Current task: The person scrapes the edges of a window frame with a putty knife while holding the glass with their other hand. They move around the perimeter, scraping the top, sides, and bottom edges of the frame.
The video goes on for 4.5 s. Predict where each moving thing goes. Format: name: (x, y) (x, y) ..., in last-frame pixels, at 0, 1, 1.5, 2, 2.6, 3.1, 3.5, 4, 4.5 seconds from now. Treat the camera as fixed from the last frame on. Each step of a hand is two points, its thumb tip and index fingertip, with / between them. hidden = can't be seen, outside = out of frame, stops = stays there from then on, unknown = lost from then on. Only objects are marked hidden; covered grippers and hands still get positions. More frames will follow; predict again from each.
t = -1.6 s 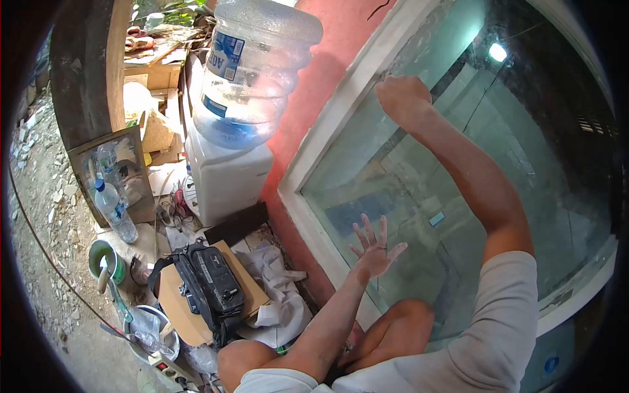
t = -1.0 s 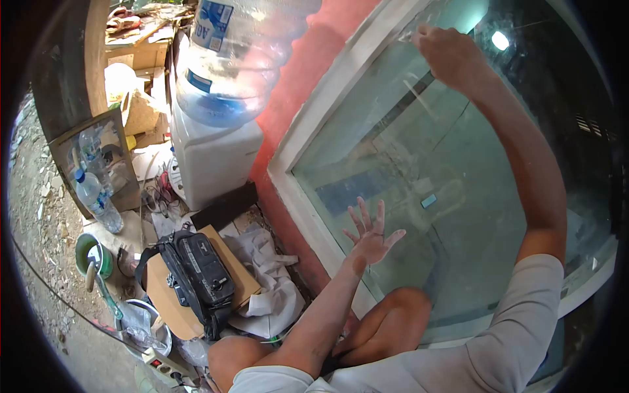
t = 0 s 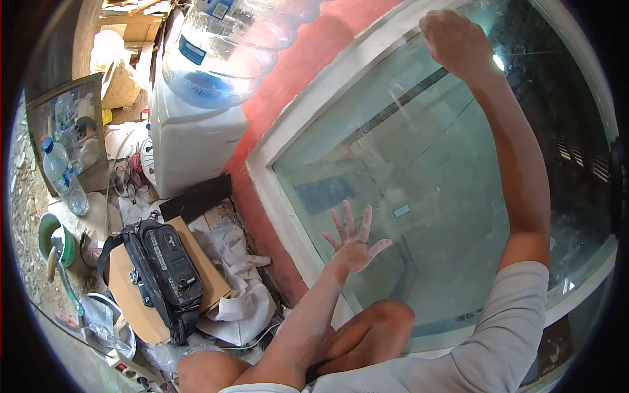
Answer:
small putty knife: (423, 34) (423, 53) (422, 64) (430, 50) (421, 50) (396, 81) (448, 52) (483, 78) (468, 68)
right hand: (433, 30)/(431, 28) (418, 51)/(414, 52) (436, 64)/(436, 66) (440, 50)/(438, 51) (428, 61)/(425, 62) (403, 100)/(404, 101) (460, 56)/(462, 46) (478, 81)/(490, 73) (470, 71)/(484, 67)

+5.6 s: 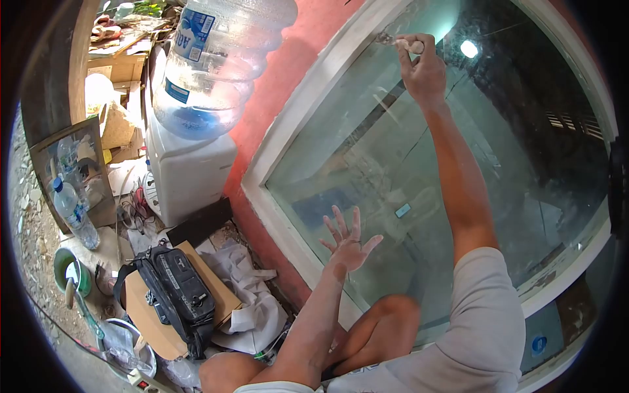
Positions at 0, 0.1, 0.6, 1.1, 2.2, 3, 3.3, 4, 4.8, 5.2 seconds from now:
small putty knife: (401, 42) (400, 43) (401, 48) (428, 52) (411, 50) (428, 42) (430, 39) (415, 25) (411, 37) (409, 31)
right hand: (398, 45)/(411, 40) (397, 44)/(411, 39) (395, 49)/(408, 43) (421, 49)/(435, 46) (404, 48)/(417, 45) (428, 39)/(440, 38) (428, 35)/(440, 33) (415, 26)/(428, 23) (402, 34)/(414, 31) (402, 30)/(415, 25)

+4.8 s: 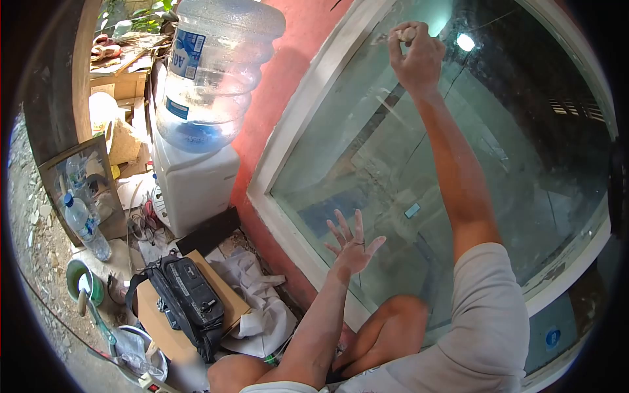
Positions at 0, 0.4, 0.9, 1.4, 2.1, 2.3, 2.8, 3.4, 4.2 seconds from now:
small putty knife: (396, 36) (393, 31) (389, 35) (394, 33) (425, 15) (415, 9) (418, 25) (413, 21) (401, 21)
right hand: (387, 34)/(398, 30) (386, 30)/(398, 24) (381, 35)/(393, 29) (386, 35)/(397, 27) (415, 13)/(426, 12) (411, 8)/(421, 8) (411, 20)/(424, 17) (408, 19)/(421, 15) (396, 19)/(407, 16)

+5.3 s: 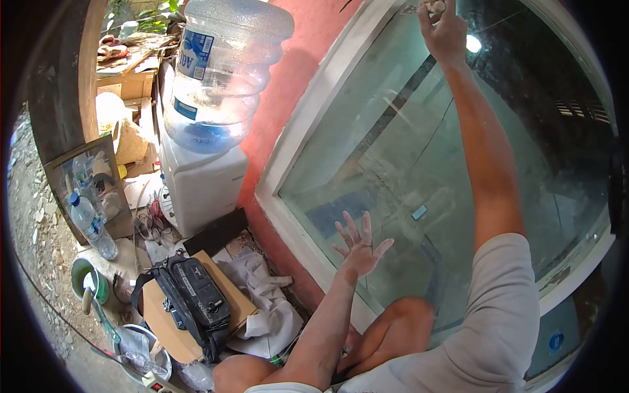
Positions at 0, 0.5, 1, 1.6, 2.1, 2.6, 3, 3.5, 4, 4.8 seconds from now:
small putty knife: (425, 8) (428, 5) (406, 23) (458, 27) (445, 14) (436, 14) (431, 8) outside (429, 4) (439, 18)
right hand: (417, 5)/(429, 2) (417, 7)/(428, 3) (403, 23)/(412, 19) (454, 21)/(466, 22) (437, 11)/(448, 6) (435, 13)/(448, 12) (427, 10)/(439, 8) outside (427, 1)/outside (439, 13)/(452, 11)

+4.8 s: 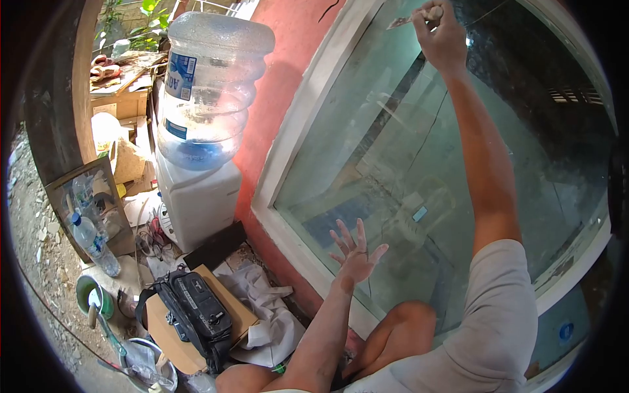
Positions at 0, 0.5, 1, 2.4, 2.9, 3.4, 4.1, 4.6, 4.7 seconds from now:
small putty knife: (415, 18) (404, 23) (393, 33) (396, 39) (422, 9) (410, 3) outside hidden hidden
right hand: (415, 12)/(427, 9) (407, 22)/(417, 20) (398, 35)/(407, 32) (398, 36)/(415, 31) (426, 5)/(426, 1) unknown

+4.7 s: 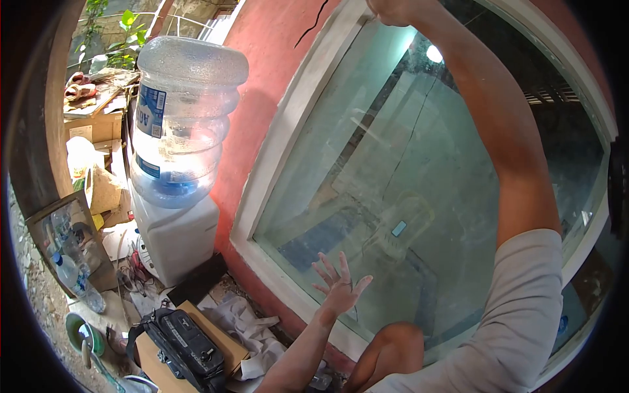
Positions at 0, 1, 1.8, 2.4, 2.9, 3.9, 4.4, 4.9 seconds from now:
small putty knife: hidden hidden hidden (383, 6) (389, 1) (408, 11) (420, 20) (412, 17)
right hand: (381, 15)/(378, 13) (384, 9)/(381, 6) (389, 3)/(385, 1) (396, 2)/outside outside (426, 14)/(420, 9) (432, 19)/(425, 12) (427, 24)/(421, 17)

